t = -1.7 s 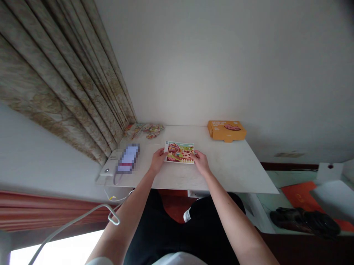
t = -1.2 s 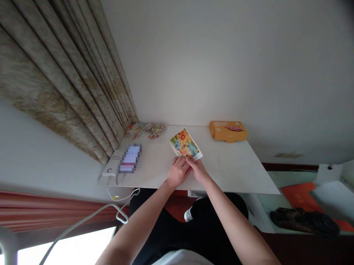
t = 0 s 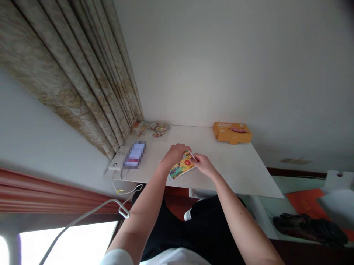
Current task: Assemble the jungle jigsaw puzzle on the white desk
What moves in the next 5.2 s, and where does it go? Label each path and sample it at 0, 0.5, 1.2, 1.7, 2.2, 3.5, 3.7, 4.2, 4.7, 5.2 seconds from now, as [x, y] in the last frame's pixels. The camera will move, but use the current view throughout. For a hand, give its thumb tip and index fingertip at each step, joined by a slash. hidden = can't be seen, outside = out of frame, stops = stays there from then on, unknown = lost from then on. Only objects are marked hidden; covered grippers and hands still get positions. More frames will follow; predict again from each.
illustrated puzzle reference card: [181, 166] [175, 159] [165, 158] [161, 151] stops
clear plastic bag: [141, 128] [141, 128] [141, 128] [141, 128] [141, 128] hidden hidden [177, 127] [207, 159] [197, 160]
left hand: [182, 153]/[191, 153] [182, 159]/[181, 152] [168, 164]/[166, 155] [164, 154]/[162, 147] [194, 139]/[199, 135] unknown
right hand: [189, 160]/[190, 159] [186, 160]/[186, 156] [172, 164]/[173, 158] [173, 164]/[171, 158] [180, 160]/[177, 156] [187, 160]/[188, 156] [187, 159]/[188, 156] [193, 154]/[193, 151] [215, 156]/[214, 159] [210, 164]/[210, 162]

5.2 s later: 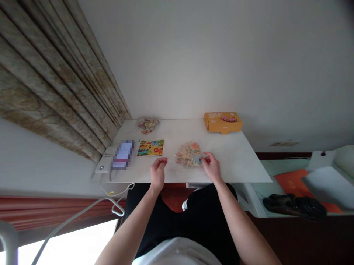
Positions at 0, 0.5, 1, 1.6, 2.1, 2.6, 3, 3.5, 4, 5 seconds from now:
clear plastic bag: [188, 155] [187, 157] [188, 156] [191, 150] [193, 152] [193, 151] [199, 148] [224, 139] [193, 146] [140, 128]
pile of colorful jigsaw pieces: [189, 154] [190, 156] [189, 155] [186, 153] [184, 155] [187, 154] [185, 154] [184, 155] [179, 154] [179, 154]
left hand: [164, 162]/[167, 161] [185, 169]/[186, 154] [187, 169]/[183, 146] [187, 166]/[184, 148] [189, 167]/[191, 154] [201, 164]/[204, 152] [202, 162]/[204, 151] [201, 159]/[202, 152] [198, 149]/[198, 140] unknown
right hand: [201, 157]/[202, 154] [200, 154]/[200, 158] [204, 143]/[203, 146] [204, 137]/[202, 140] [205, 138]/[204, 141] [203, 139]/[204, 144] [208, 139]/[209, 143] [242, 130]/[242, 133] [214, 140]/[214, 142] [196, 151]/[199, 149]

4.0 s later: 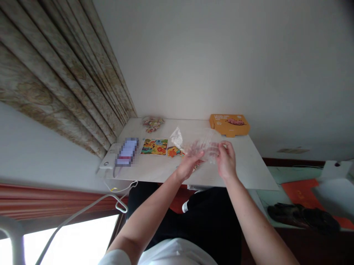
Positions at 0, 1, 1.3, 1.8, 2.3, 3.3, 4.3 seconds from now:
clear plastic bag: [198, 147] [145, 126] [135, 122] stops
pile of colorful jigsaw pieces: [183, 153] [183, 153] [187, 158] [183, 158] [185, 151] [189, 139] [186, 130]
right hand: [220, 143]/[220, 145] [200, 153]/[203, 151] [195, 160]/[198, 151] [185, 174]/[183, 159] [188, 159]/[190, 149] [195, 137]/[197, 133] [191, 130]/[194, 125]

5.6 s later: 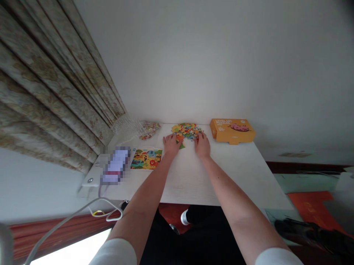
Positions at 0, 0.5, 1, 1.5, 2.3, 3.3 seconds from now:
orange jigsaw piece: [180, 138] [183, 155] [183, 152] [177, 143] stops
yellow and gray jigsaw piece: hidden hidden hidden hidden [188, 160] [174, 165]
left hand: [180, 140]/[177, 135] [182, 158]/[181, 151] [179, 155]/[183, 149] [173, 147]/[176, 141] [179, 160]/[187, 151] [173, 170]/[177, 164]
right hand: [195, 139]/[196, 134] [199, 139]/[197, 135] [192, 138]/[196, 128] [196, 138]/[199, 130] [190, 163]/[189, 157] [194, 160]/[192, 156]

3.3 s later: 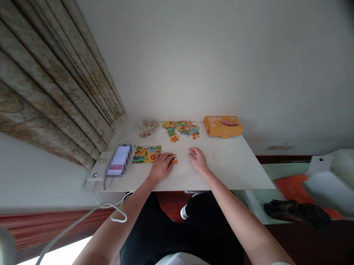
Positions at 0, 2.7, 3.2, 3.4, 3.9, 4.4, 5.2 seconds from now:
teal and gray jigsaw piece: hidden hidden hidden hidden hidden [192, 120] [176, 164]
left hand: [172, 163]/[175, 157] [172, 125]/[173, 119] [167, 128]/[165, 123] [168, 127]/[164, 118] [168, 129]/[169, 124] [168, 127]/[170, 126] [168, 135]/[165, 129]
right hand: [191, 154]/[188, 150] [194, 130]/[194, 129] unknown

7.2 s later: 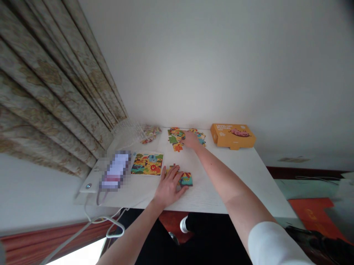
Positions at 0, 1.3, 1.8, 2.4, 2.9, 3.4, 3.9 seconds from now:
left hand: [186, 186]/[185, 175] [176, 172]/[178, 172] [177, 166]/[180, 163] [170, 131]/[166, 129] [183, 143]/[184, 136] [184, 140]/[184, 137] [182, 157]/[182, 155]
right hand: [180, 141]/[181, 132] [180, 141]/[187, 136] [188, 139]/[188, 136] [196, 140]/[195, 139] [186, 143]/[188, 133] [198, 143]/[199, 133] [195, 145]/[197, 139]

